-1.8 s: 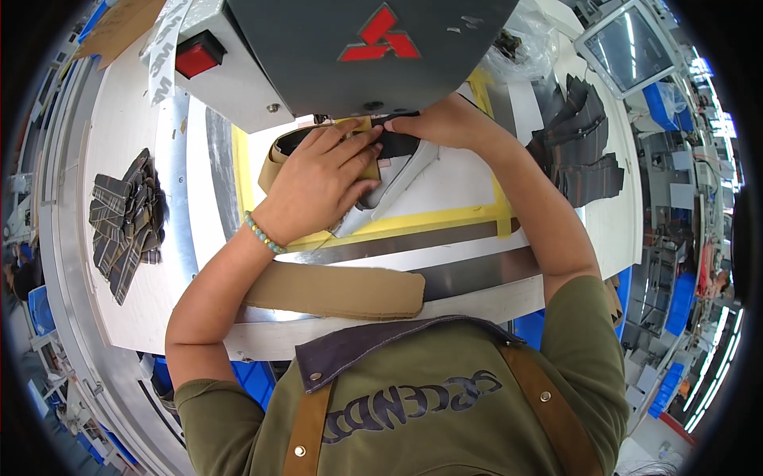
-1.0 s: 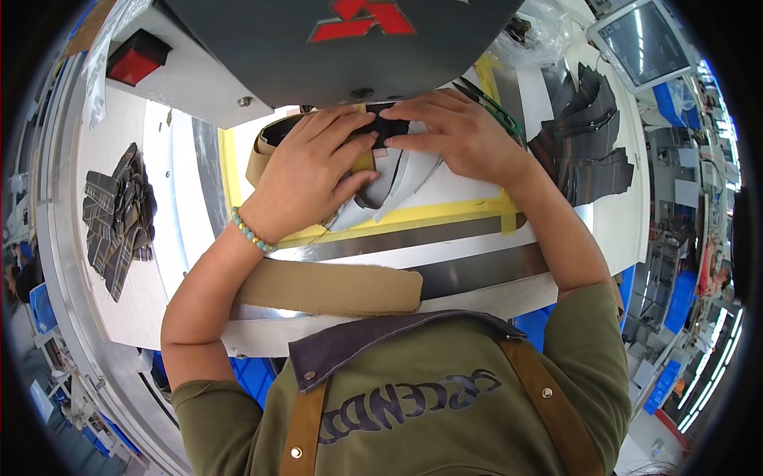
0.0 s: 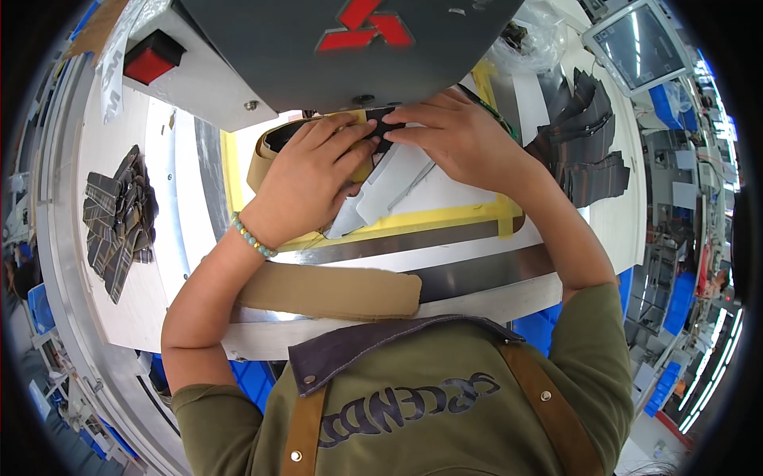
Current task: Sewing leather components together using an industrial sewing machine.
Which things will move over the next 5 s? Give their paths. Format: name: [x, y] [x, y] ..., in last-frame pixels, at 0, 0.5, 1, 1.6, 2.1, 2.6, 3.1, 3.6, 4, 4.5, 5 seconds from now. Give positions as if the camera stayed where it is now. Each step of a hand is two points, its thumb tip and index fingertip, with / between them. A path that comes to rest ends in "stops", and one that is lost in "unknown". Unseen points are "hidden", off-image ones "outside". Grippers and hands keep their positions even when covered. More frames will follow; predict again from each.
tan, dark plaid and grey looped strip assembly: [372, 157] [371, 158] [368, 154] [363, 143] [359, 138] [364, 154] [366, 158] [363, 157] [370, 160] [371, 162] [362, 160]
left hand: [351, 185]/[373, 143] [344, 184]/[363, 140] [339, 175]/[348, 131] [335, 147]/[338, 111] [330, 149]/[322, 116] [352, 181]/[343, 128] [346, 135]/[333, 134] [348, 130]/[341, 137] [360, 176]/[369, 136] [356, 179]/[366, 137] [333, 167]/[333, 118]
right hand: [423, 144]/[397, 138] [421, 146]/[394, 146] [420, 144]/[392, 145] [416, 120]/[385, 119] [399, 133]/[386, 116] [394, 159]/[384, 143] [404, 151]/[382, 143] [405, 157]/[382, 150] [410, 155]/[385, 150] [411, 153]/[387, 137] [409, 153]/[387, 135]

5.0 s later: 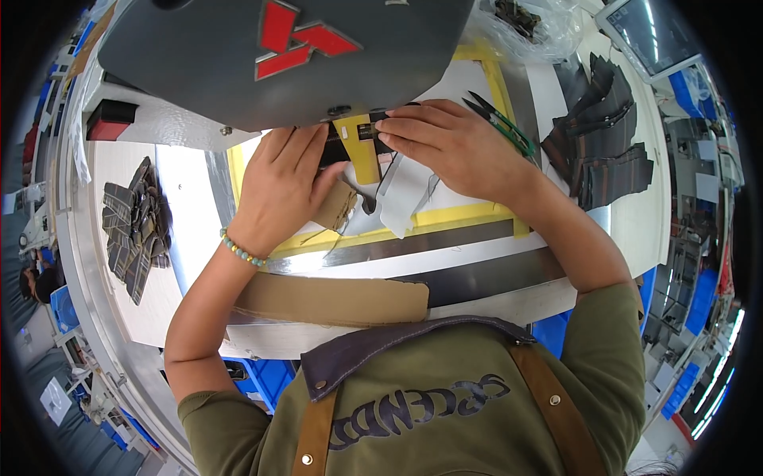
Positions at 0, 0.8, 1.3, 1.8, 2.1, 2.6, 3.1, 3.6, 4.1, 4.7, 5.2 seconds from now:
left hand: [336, 171]/[332, 122] [337, 169]/[332, 134] [349, 168]/[351, 141] [351, 170]/[353, 145] [349, 164]/[347, 140] [359, 131]/[344, 138] [353, 131]/[345, 138] [349, 131]/[344, 130] [347, 121]/[337, 127] [350, 124]/[342, 130] [352, 127]/[342, 133]
right hand: [413, 153]/[389, 136] [411, 151]/[389, 130] [398, 144]/[385, 133] [403, 146]/[388, 137] [420, 134]/[403, 112] [402, 138]/[389, 124] [374, 130]/[372, 122] [381, 133]/[374, 120] [392, 140]/[378, 131] [377, 131]/[366, 129] [373, 132]/[378, 126]

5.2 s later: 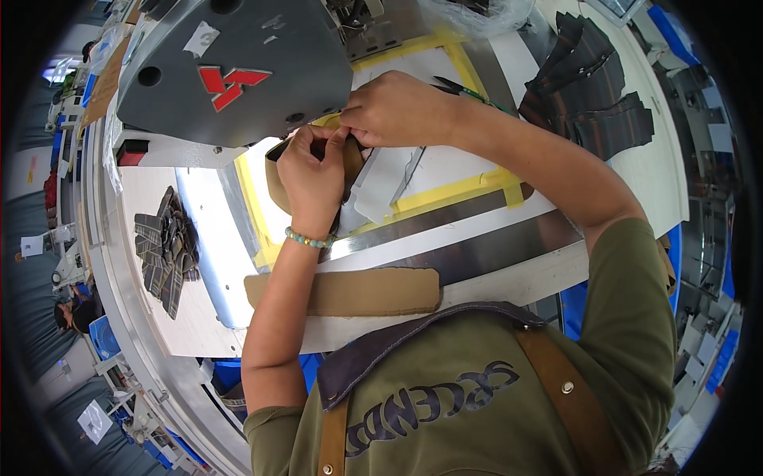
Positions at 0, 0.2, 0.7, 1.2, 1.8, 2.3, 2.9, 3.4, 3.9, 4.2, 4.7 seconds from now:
left hand: [341, 131]/[334, 138] [344, 132]/[337, 137] [341, 133]/[335, 145] [333, 130]/[330, 137] [334, 131]/[331, 130] [358, 168]/[358, 143] [354, 167]/[357, 131] [351, 176]/[340, 139] [353, 186]/[341, 144] [349, 189]/[344, 142] [345, 183]/[343, 137]
right hand: [360, 132]/[363, 126] [365, 132]/[359, 126] [382, 142]/[365, 136] [388, 147]/[368, 139] [386, 149]/[366, 141] [395, 139]/[368, 132] [394, 141]/[373, 130] [389, 142]/[373, 132] [393, 140]/[374, 131] [393, 141]/[372, 132] [394, 134]/[370, 126]

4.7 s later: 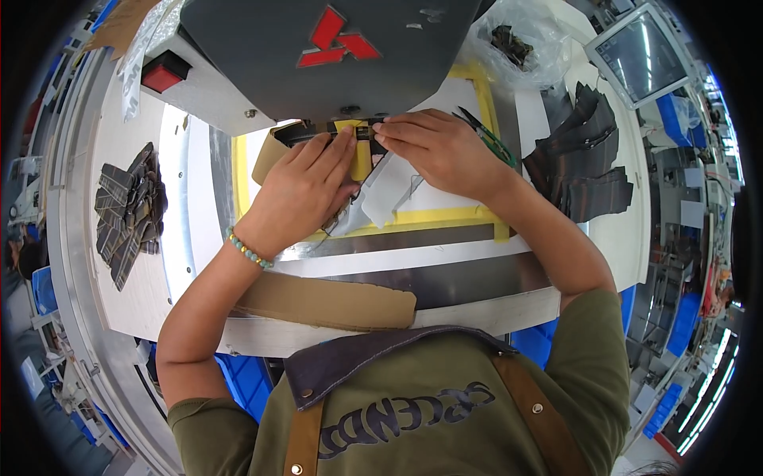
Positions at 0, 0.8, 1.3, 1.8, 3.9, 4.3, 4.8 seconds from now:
left hand: [340, 188]/[354, 142] [314, 156]/[348, 122] [322, 171]/[349, 128] [330, 176]/[347, 131] [329, 161]/[321, 125] stops
right hand: [403, 153]/[383, 139] [407, 123]/[397, 117] [398, 143]/[375, 130] [408, 141]/[385, 125] [410, 148]/[385, 127] stops

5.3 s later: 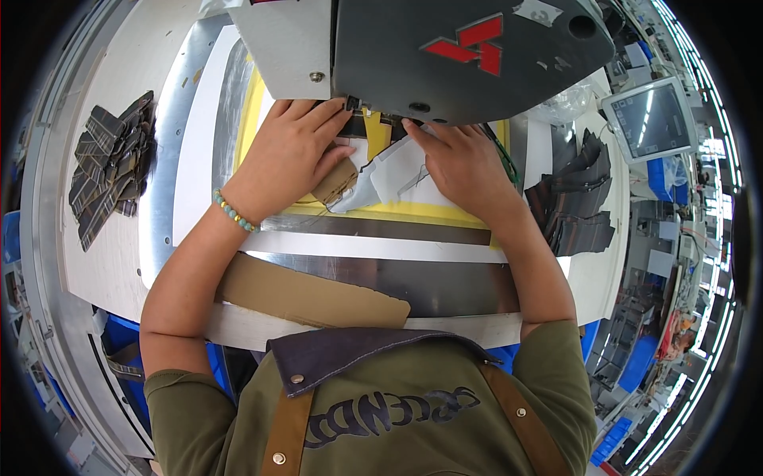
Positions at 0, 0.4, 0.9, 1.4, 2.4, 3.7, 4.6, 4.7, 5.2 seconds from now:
tan, dark plaid and grey looped strip assembly: [371, 150] [370, 149] [370, 150] [370, 152] [371, 148] [347, 252] [338, 253] [340, 255] [372, 267]
green thread snips: [503, 156] [503, 156] [503, 156] [503, 156] [503, 156] [486, 162] [426, 174] [422, 175] [474, 147]
left hand: [342, 150]/[345, 113] [340, 148]/[345, 110] [342, 150]/[345, 112] [343, 150]/[344, 113] [342, 145]/[346, 108] [331, 222]/[328, 201] [341, 242]/[342, 216] [345, 248]/[346, 220] [365, 243]/[369, 217]
right hand: [430, 156]/[413, 127] [428, 156]/[413, 124] [429, 158]/[412, 126] [429, 159]/[411, 128] [429, 157]/[412, 131] [496, 173]/[490, 146] [411, 190]/[404, 165] [411, 191]/[405, 166] [465, 157]/[469, 138]

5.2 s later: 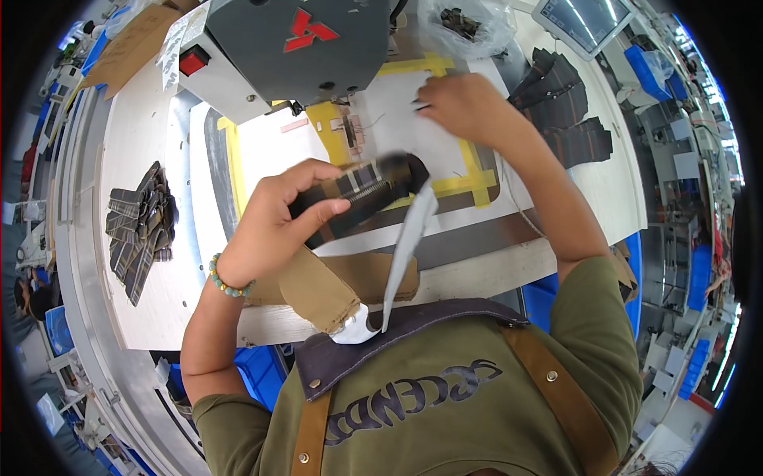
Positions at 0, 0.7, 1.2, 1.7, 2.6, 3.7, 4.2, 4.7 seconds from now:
tan, dark plaid and grey looped strip assembly: [355, 224] [412, 184] [625, 298] hidden hidden hidden hidden hidden
long tan fabric strip: [327, 280] [327, 280] [328, 280] [306, 230] [298, 230] [301, 233] [301, 227] [300, 234]
green thread snips: [426, 105] [465, 91] stops
left hand: [340, 205]/[339, 185] [317, 189]/[319, 154] [334, 284]/[333, 254] [328, 214]/[319, 192] [324, 219]/[333, 199] [332, 229]/[337, 198] [329, 220]/[323, 192] [328, 224]/[320, 200]
right hand: [420, 116]/[418, 100] [451, 150]/[439, 146] [685, 255]/[689, 248] [414, 201]/[406, 175] [362, 211]/[365, 204] [369, 199]/[362, 185] [367, 204]/[363, 184] [372, 202]/[379, 192]

